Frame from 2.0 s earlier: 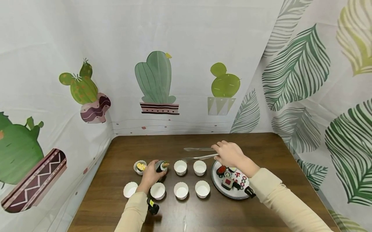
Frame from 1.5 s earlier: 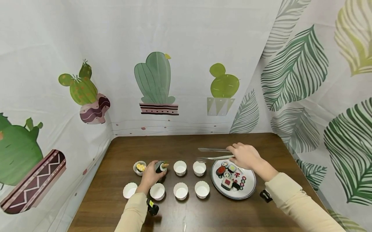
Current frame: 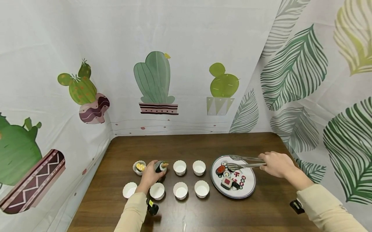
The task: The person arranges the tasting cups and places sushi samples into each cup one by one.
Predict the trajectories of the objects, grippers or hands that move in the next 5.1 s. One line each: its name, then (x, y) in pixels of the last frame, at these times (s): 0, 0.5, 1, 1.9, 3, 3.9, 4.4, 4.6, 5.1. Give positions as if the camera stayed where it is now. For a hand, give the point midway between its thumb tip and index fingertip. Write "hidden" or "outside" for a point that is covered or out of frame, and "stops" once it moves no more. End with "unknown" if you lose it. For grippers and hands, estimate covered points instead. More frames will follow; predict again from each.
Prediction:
metal tongs: (247, 162) (247, 164) (246, 165) (247, 165) (249, 162) (245, 160) (239, 157) (236, 157) (228, 156)
square sushi roll with green center: (231, 169) (231, 169) (232, 167) (233, 167) (234, 164) (229, 162) (224, 160) (221, 160) (212, 159)
left hand: (162, 167) (162, 167) (162, 167) (161, 167) (173, 159) (183, 165) stops
right hand: (262, 163) (262, 165) (262, 167) (264, 168) (264, 162) (260, 160) (256, 158) (253, 158) (243, 156)

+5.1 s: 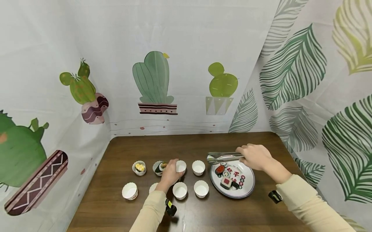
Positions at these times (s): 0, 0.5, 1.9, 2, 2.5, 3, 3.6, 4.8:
metal tongs: (227, 156) (216, 156) (196, 160) (195, 160) (194, 161) (195, 160) (199, 158) (219, 156)
square sushi roll with green center: (211, 159) (201, 159) (182, 164) (181, 164) (181, 165) (179, 169) stops
right hand: (242, 156) (231, 156) (210, 159) (209, 159) (208, 159) (209, 159) (212, 157) (233, 156)

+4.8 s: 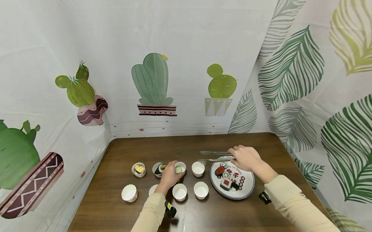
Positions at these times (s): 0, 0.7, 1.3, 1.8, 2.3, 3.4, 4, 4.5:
metal tongs: (218, 157) (234, 156) (239, 159) (239, 160) stops
right hand: (232, 157) (247, 157) (253, 160) stops

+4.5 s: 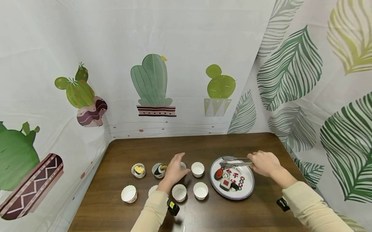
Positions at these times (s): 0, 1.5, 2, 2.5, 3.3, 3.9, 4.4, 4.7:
metal tongs: (237, 162) (232, 159) (226, 159) (221, 161) (214, 163) (213, 163) (215, 163) (218, 162)
small round sushi roll: (224, 163) (217, 161) (211, 161) (206, 161) (199, 165) (198, 166) (197, 171) (197, 171)
left hand: (188, 161) (200, 168) stops
right hand: (253, 162) (248, 159) (242, 160) (236, 160) (229, 163) (228, 163) (230, 163) (232, 162)

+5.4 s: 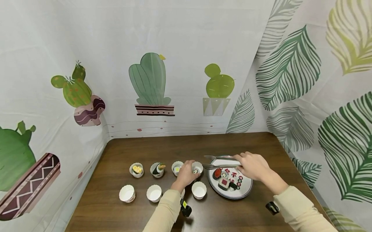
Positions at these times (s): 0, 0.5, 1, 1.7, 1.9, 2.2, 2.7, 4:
metal tongs: (223, 162) (234, 165) (245, 171) (252, 183) (253, 185) (254, 187) (254, 188) (256, 185)
right hand: (238, 162) (249, 166) (260, 174) (267, 187) (268, 189) (269, 192) (269, 194) (272, 191)

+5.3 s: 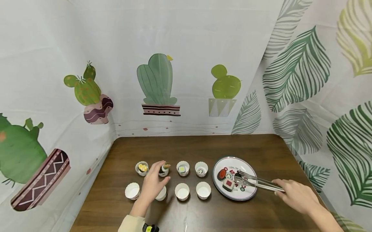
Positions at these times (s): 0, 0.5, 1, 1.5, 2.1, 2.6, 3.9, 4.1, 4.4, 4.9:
metal tongs: (260, 182) (258, 180) (255, 179) (252, 179) (244, 177) (238, 174) (205, 167) (200, 167) (190, 166) (175, 167)
dark seaweed-wrapped sushi: (238, 177) (236, 176) (234, 174) (230, 174) (223, 172) (217, 170) (185, 166) (181, 166) (172, 166) (158, 169)
left hand: (168, 170) (144, 179) (134, 188) stops
right hand: (276, 189) (274, 188) (272, 187) (268, 185) (260, 181) (253, 178) (220, 168) (214, 168) (205, 167) (190, 167)

